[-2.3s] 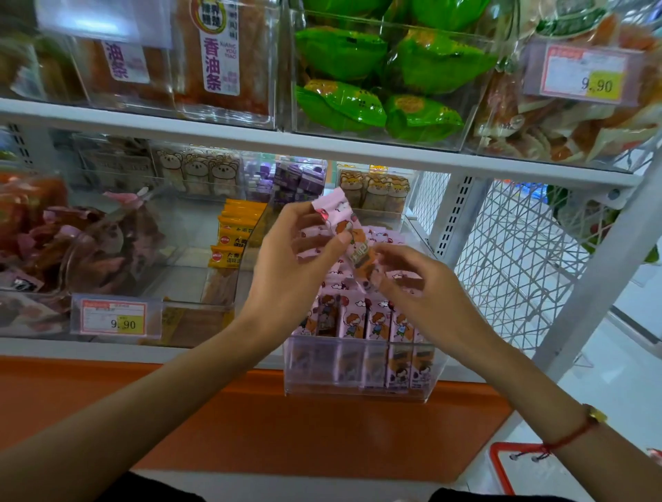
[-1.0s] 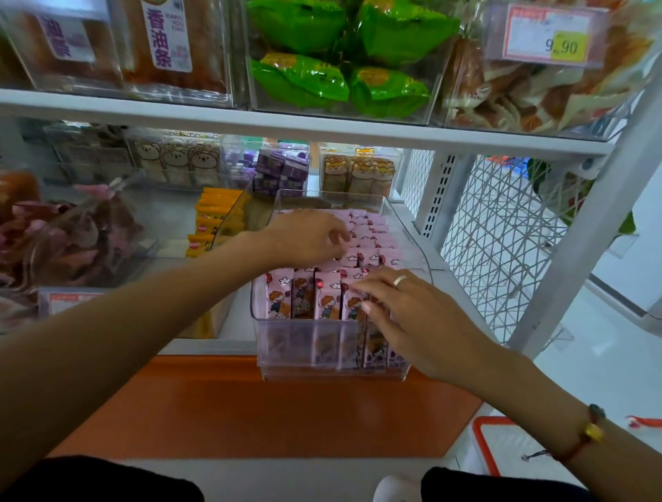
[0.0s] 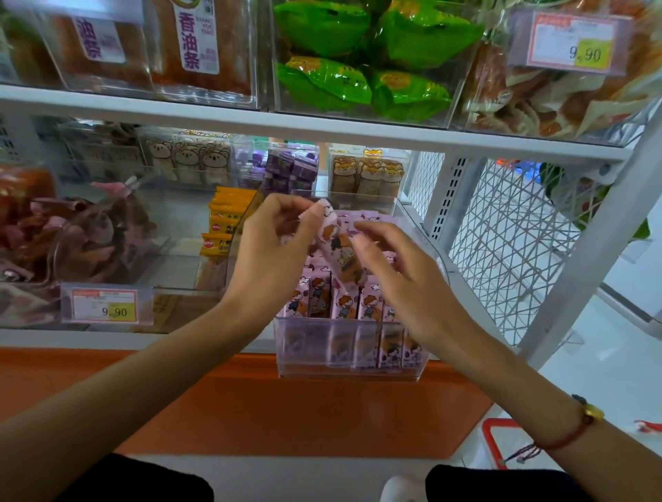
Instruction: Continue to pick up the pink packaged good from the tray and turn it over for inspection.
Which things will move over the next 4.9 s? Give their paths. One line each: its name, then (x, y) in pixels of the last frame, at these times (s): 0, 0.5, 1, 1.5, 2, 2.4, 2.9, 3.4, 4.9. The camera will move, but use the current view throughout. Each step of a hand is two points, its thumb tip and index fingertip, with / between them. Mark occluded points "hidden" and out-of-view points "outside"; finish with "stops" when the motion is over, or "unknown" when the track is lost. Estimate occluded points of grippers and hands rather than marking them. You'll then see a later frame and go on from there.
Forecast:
pink cartoon snack packet: (337, 246) (354, 245) (358, 247) (358, 258) (358, 245) (353, 250) (347, 233) (338, 227) hidden
left hand: (318, 202)/(321, 208) (357, 268)/(342, 231) (355, 264)/(355, 225) (352, 244)/(364, 267) (353, 264)/(355, 226) (370, 260)/(362, 219) (353, 243)/(357, 238) (338, 222)/(330, 196) (382, 285)/(378, 269)
right hand: (358, 240)/(347, 219) (351, 243)/(350, 243) (369, 239)/(375, 225) (362, 240)/(361, 235) (355, 271)/(367, 229) (369, 234)/(368, 239) (347, 271)/(361, 218) (381, 258)/(384, 223) (403, 291)/(384, 269)

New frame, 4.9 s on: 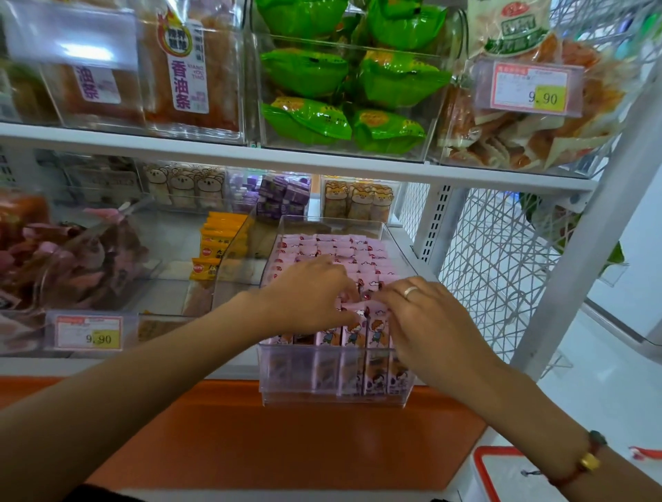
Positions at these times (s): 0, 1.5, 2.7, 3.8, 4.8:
pink cartoon snack packet: (354, 346) (346, 265) (345, 284) (372, 297) (351, 350)
left hand: (366, 310)/(363, 294) (354, 286)/(346, 249) (339, 296)/(336, 266) (337, 317)/(342, 262) (345, 315)/(353, 300)
right hand: (386, 317)/(368, 294) (365, 262)/(355, 253) (338, 309)/(344, 272) (357, 289)/(371, 265) (374, 307)/(355, 281)

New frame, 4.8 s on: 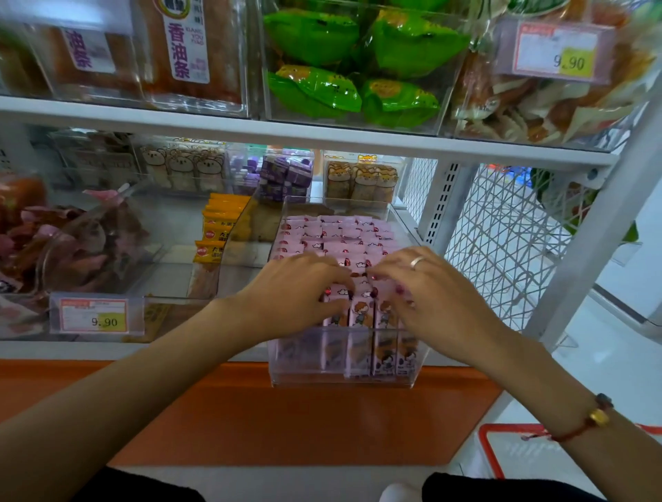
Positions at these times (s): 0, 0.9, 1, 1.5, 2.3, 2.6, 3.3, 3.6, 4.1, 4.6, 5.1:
pink cartoon snack packet: hidden (364, 216) (364, 209) (354, 230) (365, 240) (359, 245) (369, 236) (368, 241) (358, 239) (377, 234) (339, 188)
left hand: (354, 296)/(361, 281) (365, 208)/(364, 208) (369, 192)/(363, 192) (340, 196)/(341, 196) (368, 255)/(358, 224) (366, 261)/(361, 223) (360, 255)/(371, 226) (362, 265)/(366, 222) (355, 237)/(331, 175) (358, 244)/(350, 210) (337, 192)/(325, 166)
right hand: (384, 287)/(364, 261) (427, 262)/(417, 246) (427, 263)/(418, 247) (374, 242)/(380, 206) (371, 237)/(356, 232) (364, 251)/(350, 231) (371, 246)/(372, 213) (362, 260)/(367, 219) (363, 265)/(365, 229) (409, 229)/(407, 211) (373, 295)/(363, 267)

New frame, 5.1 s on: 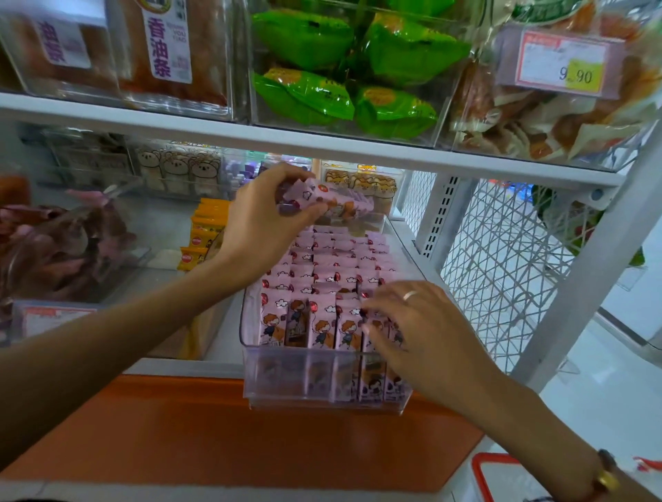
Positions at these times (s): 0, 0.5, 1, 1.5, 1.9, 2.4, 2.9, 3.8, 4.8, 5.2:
pink cartoon snack packet: (329, 199) (356, 214) (347, 220) (338, 196) (353, 215) hidden hidden hidden hidden hidden
pink cartoon snack packet: hidden hidden hidden hidden hidden (359, 238) (359, 224) (350, 261) (343, 253) (351, 276)
left hand: (327, 202)/(315, 175) (363, 216)/(366, 192) (354, 228)/(353, 203) (332, 198)/(329, 178) (364, 223)/(356, 195) (357, 232)/(360, 231) (359, 203)/(353, 212) (316, 242)/(330, 217) (346, 269)/(351, 232) (347, 269)/(364, 283)
right hand: (360, 315)/(352, 284) (365, 323)/(358, 310) (396, 232)/(376, 222) (369, 244)/(349, 237) (374, 244)/(358, 240) (375, 311)/(363, 300) (375, 308)/(361, 299) (336, 257)/(359, 232) (347, 259)/(346, 235) (354, 253)/(355, 260)

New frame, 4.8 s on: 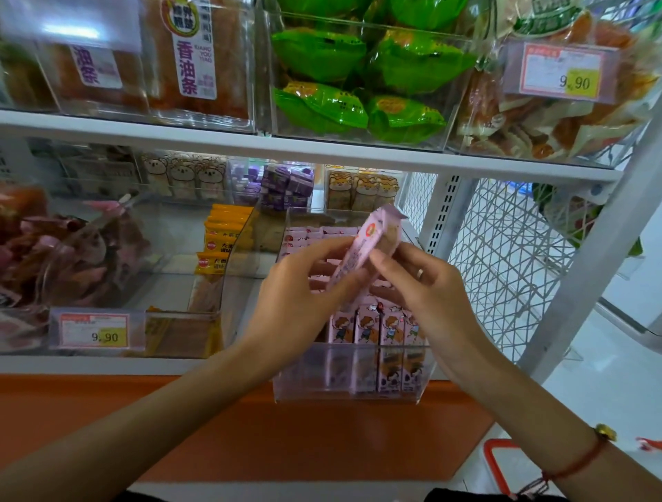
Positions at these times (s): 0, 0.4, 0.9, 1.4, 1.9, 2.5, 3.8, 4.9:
pink cartoon snack packet: (364, 254) (372, 275) (368, 257) (347, 242) (368, 247) (334, 202) hidden hidden
pink cartoon snack packet: hidden hidden hidden hidden hidden hidden (365, 241) (349, 245)
left hand: (368, 269)/(370, 234) (368, 268)/(383, 281) (355, 273)/(365, 233) (359, 248)/(333, 217) (352, 246)/(337, 232) (329, 202)/(315, 187) (372, 240)/(371, 234) (327, 208)/(329, 205)
right hand: (369, 259)/(365, 236) (375, 253)/(373, 260) (358, 279)/(374, 243) (355, 274)/(359, 235) (397, 257)/(399, 230) (386, 252)/(375, 230) (393, 316)/(374, 304) (343, 260)/(350, 218)

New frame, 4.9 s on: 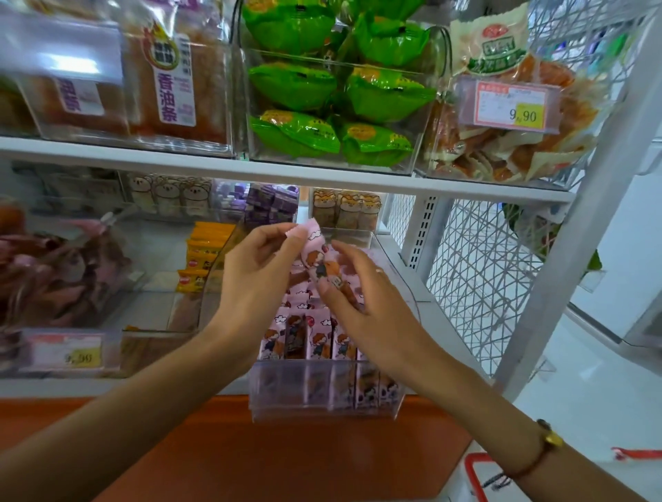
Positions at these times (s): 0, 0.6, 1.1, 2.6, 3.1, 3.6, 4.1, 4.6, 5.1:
pink cartoon snack packet: (322, 263) (339, 286) (335, 286) (325, 288) (339, 307) (319, 269) (313, 235) (347, 243) (348, 258)
left hand: (299, 229)/(303, 225) (345, 316)/(334, 274) (340, 306)/(336, 265) (339, 302)/(330, 264) (342, 308)/(351, 315) (310, 258)/(308, 241) (303, 231)/(285, 212) (346, 244)/(352, 224) (355, 265)/(350, 265)
right hand: (314, 278)/(324, 237) (322, 293)/(329, 281) (338, 287)/(342, 264) (335, 279)/(341, 257) (351, 281)/(337, 257) (345, 292)/(339, 269) (338, 334)/(330, 301) stops

